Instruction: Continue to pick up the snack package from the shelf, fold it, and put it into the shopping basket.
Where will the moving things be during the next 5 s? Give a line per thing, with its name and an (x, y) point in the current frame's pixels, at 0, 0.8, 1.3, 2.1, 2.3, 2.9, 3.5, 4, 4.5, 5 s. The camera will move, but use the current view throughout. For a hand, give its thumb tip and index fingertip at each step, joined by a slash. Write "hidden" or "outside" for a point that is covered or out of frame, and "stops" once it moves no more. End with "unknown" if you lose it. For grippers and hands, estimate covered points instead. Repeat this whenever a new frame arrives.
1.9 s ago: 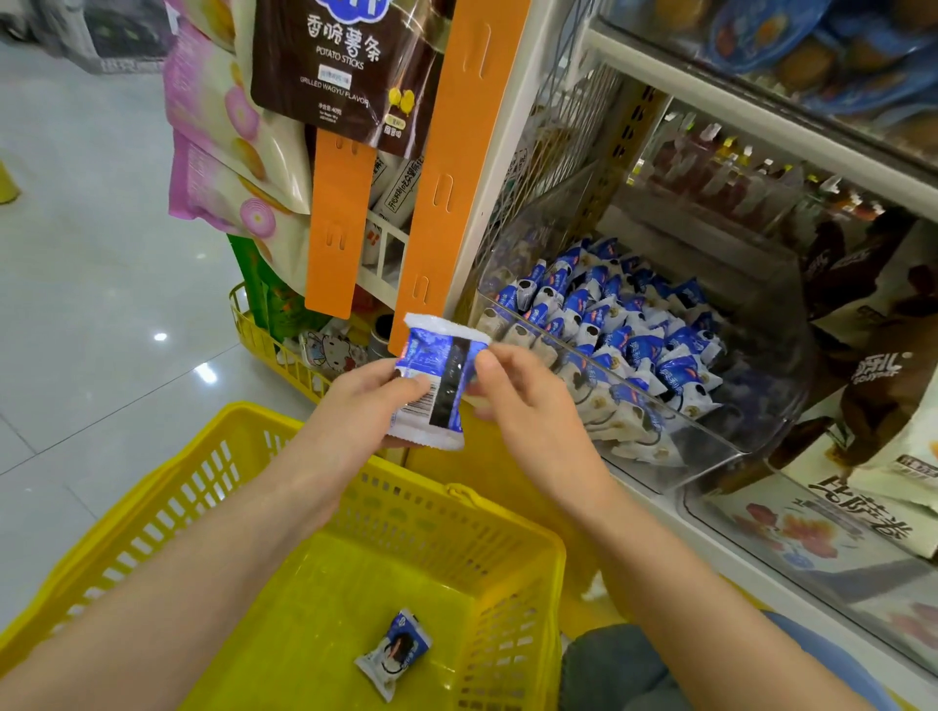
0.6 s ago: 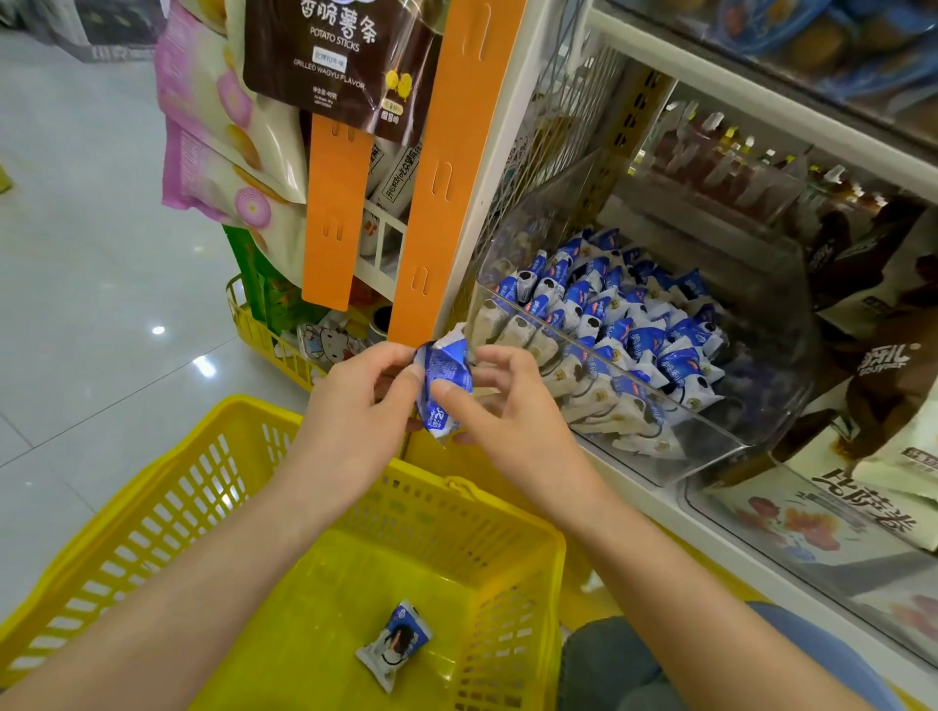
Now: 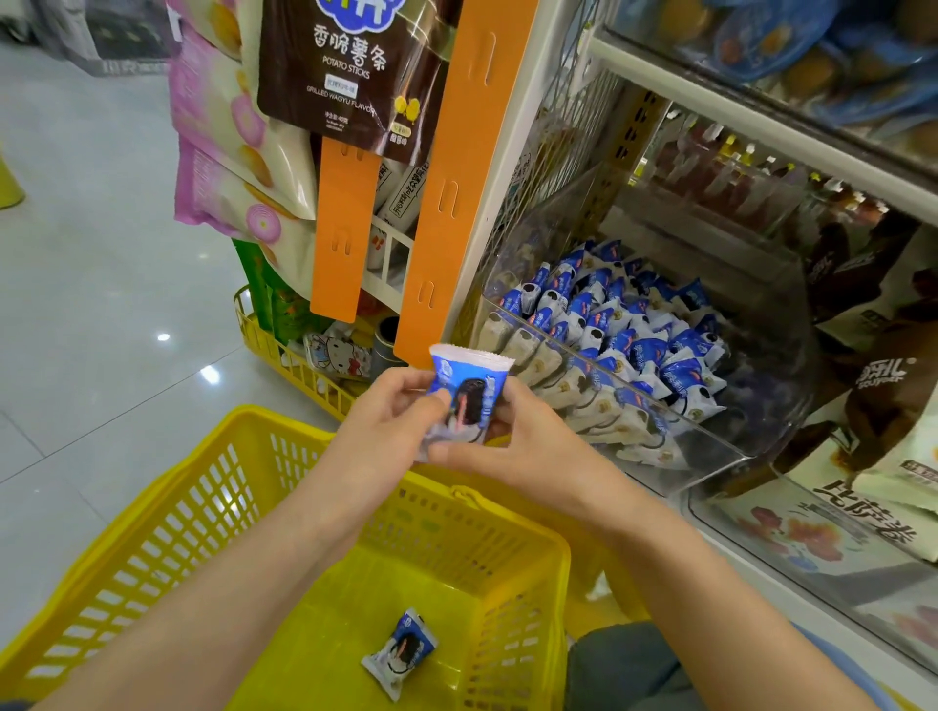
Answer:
blue and white cookie packet: (465, 399) (448, 315) (437, 302) (455, 340) (451, 302) (534, 314) hidden hidden hidden hidden
blue and white cookie packet: hidden hidden hidden (533, 297) (459, 366) (471, 372) (454, 342) (455, 346) (464, 377) (462, 416)
left hand: (447, 385)/(459, 373) (451, 317)/(452, 293) (441, 300)/(434, 277) (441, 308)/(468, 326) (479, 340)/(484, 340) (491, 345)/(507, 338) (468, 314)/(472, 302) (465, 323)/(465, 307) (480, 360)/(473, 332) (468, 400)/(474, 375)
right hand: (425, 446)/(439, 387) (606, 260)/(587, 244) (580, 269)/(608, 288) (546, 290)/(547, 268) (469, 365)/(466, 335) (534, 288)/(522, 295) (586, 268)/(609, 287) (564, 260)/(589, 279) (567, 231)/(558, 221) (464, 390)/(458, 383)

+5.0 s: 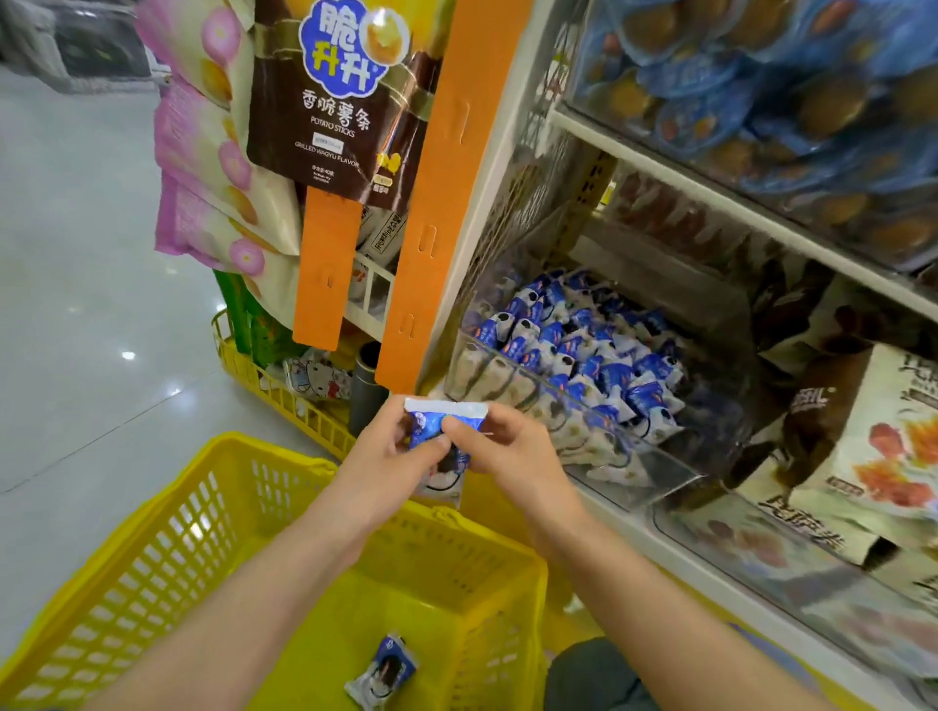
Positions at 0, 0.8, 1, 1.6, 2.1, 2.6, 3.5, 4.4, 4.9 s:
blue and white cookie packet: (443, 444) (450, 427) (440, 405) (421, 434) (419, 472) (435, 415) (418, 438) (434, 450) (418, 447)
left hand: (448, 429)/(453, 406) (453, 405)/(447, 398) (430, 400)/(414, 382) (391, 398)/(407, 407) (415, 422)/(423, 438) (380, 393)/(425, 440) (431, 436)/(424, 397) (423, 423)/(455, 406) (398, 418)/(414, 417)
right hand: (444, 420)/(438, 414) (471, 386)/(463, 390) (480, 396)/(470, 406) (411, 448)/(421, 416) (420, 432)/(423, 432) (452, 396)/(450, 393) (442, 408)/(444, 420) (434, 415)/(430, 409) (403, 439)/(411, 404)

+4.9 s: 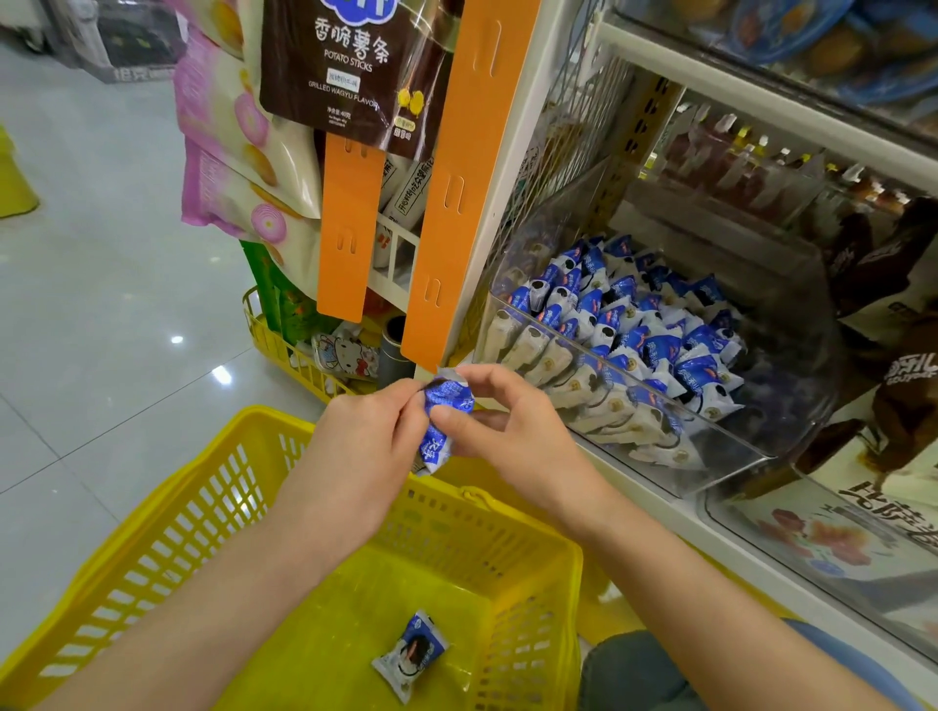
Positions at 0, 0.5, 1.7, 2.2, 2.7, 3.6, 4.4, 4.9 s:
blue and white cookie packet: (443, 418) (446, 409) (492, 328) (499, 340) (471, 337) (634, 233) hidden hidden
blue and white cookie packet: hidden hidden hidden hidden (586, 283) (465, 373) (478, 368) (482, 370)
left hand: (421, 386)/(439, 387) (423, 370)/(468, 398) (495, 315)/(498, 314) (502, 330)/(506, 330) (513, 330)/(499, 332) (495, 346)/(496, 331) (505, 346)/(492, 326) (507, 352)/(492, 336)
right hand: (427, 409)/(436, 372) (472, 366)/(466, 342) (618, 273)/(631, 293) (616, 288)/(629, 295) (606, 271)/(609, 257) (656, 213)/(640, 236) (602, 252)/(618, 267) (580, 260)/(616, 270)

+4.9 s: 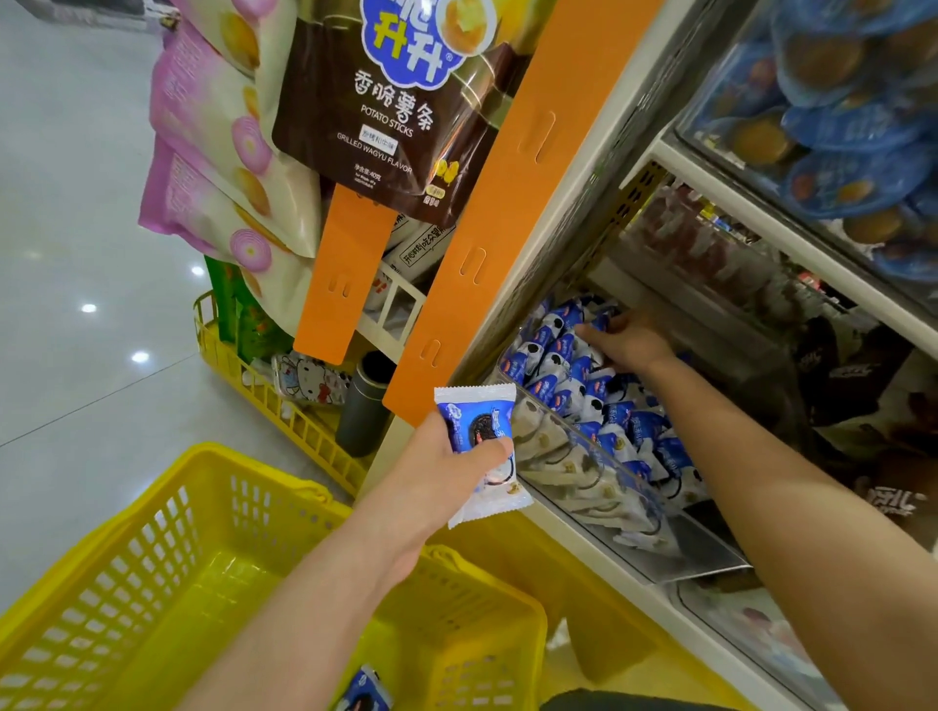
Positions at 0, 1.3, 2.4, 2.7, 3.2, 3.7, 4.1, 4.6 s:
blue and white cookie packet: (482, 452) (443, 563) (418, 571) (434, 579) (408, 497) (433, 510) (425, 522) (436, 533)
left hand: (513, 439)/(494, 411) (442, 467)/(447, 500) (423, 489)/(423, 502) (427, 488)/(427, 518) (377, 449)/(436, 476) (424, 496)/(430, 465) (449, 514)/(436, 451) (422, 503)/(440, 488)
right hand: (572, 323)/(601, 334) (454, 500)/(464, 502) (424, 503)/(423, 511) (434, 518)/(449, 517) (436, 532)/(434, 522) (457, 481)/(454, 485) (457, 487)/(463, 511) (423, 513)/(424, 483)

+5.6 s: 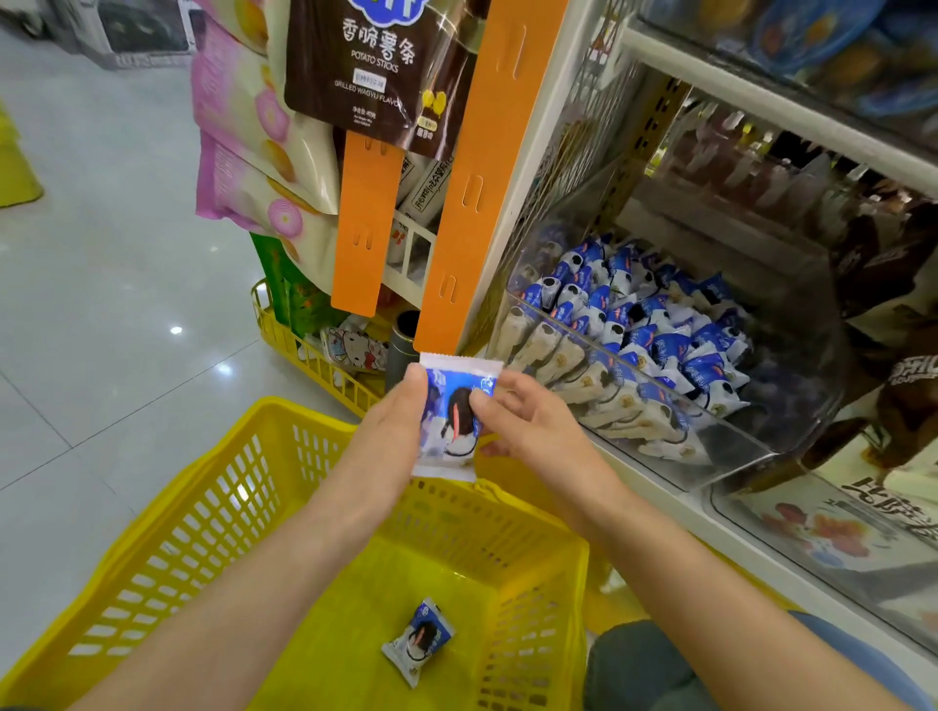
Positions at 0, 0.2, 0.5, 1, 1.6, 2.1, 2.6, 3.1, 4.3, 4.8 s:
blue and white cookie packet: (454, 416) (480, 415) (510, 376) (535, 331) (526, 337) (485, 331) (566, 295) (681, 254) hidden hidden
blue and white cookie packet: hidden hidden hidden hidden (659, 284) (531, 360) (544, 364) (518, 340) (525, 351) (523, 352)
left hand: (428, 364)/(467, 402) (489, 411)/(497, 389) (512, 375)/(519, 354) (539, 330)/(540, 310) (528, 327)/(528, 311) (575, 344)/(563, 330) (570, 354)/(553, 321) (534, 335)/(529, 300) (540, 341)/(525, 318) (537, 342)/(522, 317)
right hand: (470, 393)/(466, 373) (490, 374)/(477, 390) (563, 319)/(540, 333) (658, 294)/(657, 315) (661, 284)/(675, 285) (543, 351)/(544, 328) (572, 340)/(557, 325) (685, 247)/(689, 250) (620, 246)/(636, 285) (619, 271)/(631, 297)

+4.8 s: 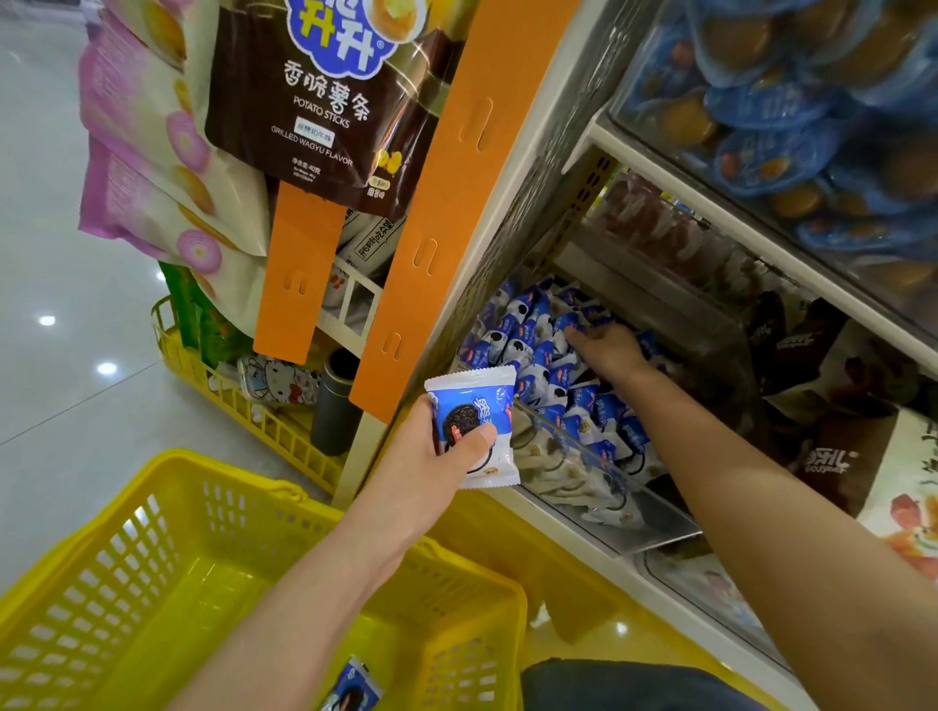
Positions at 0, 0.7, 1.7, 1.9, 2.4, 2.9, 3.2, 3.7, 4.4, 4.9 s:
blue and white cookie packet: (473, 427) (447, 510) (411, 507) (409, 537) (410, 559) (389, 486) (391, 485) (408, 516) (403, 521) (405, 505)
left hand: (489, 419)/(472, 385) (466, 484)/(459, 464) (390, 484)/(406, 479) (412, 519)/(424, 497) (406, 491)/(416, 519) (364, 447)/(415, 486) (378, 463)/(404, 477) (423, 509)/(406, 476) (391, 495)/(380, 497) (377, 481)/(392, 476)
right hand: (563, 325)/(572, 349) (457, 453)/(454, 463) (425, 551)/(440, 480) (405, 531)/(406, 486) (417, 511)/(418, 513) (418, 519)/(417, 511) (447, 475)/(438, 446) (424, 481)/(436, 483) (392, 507)/(389, 476) (399, 496)/(383, 462)

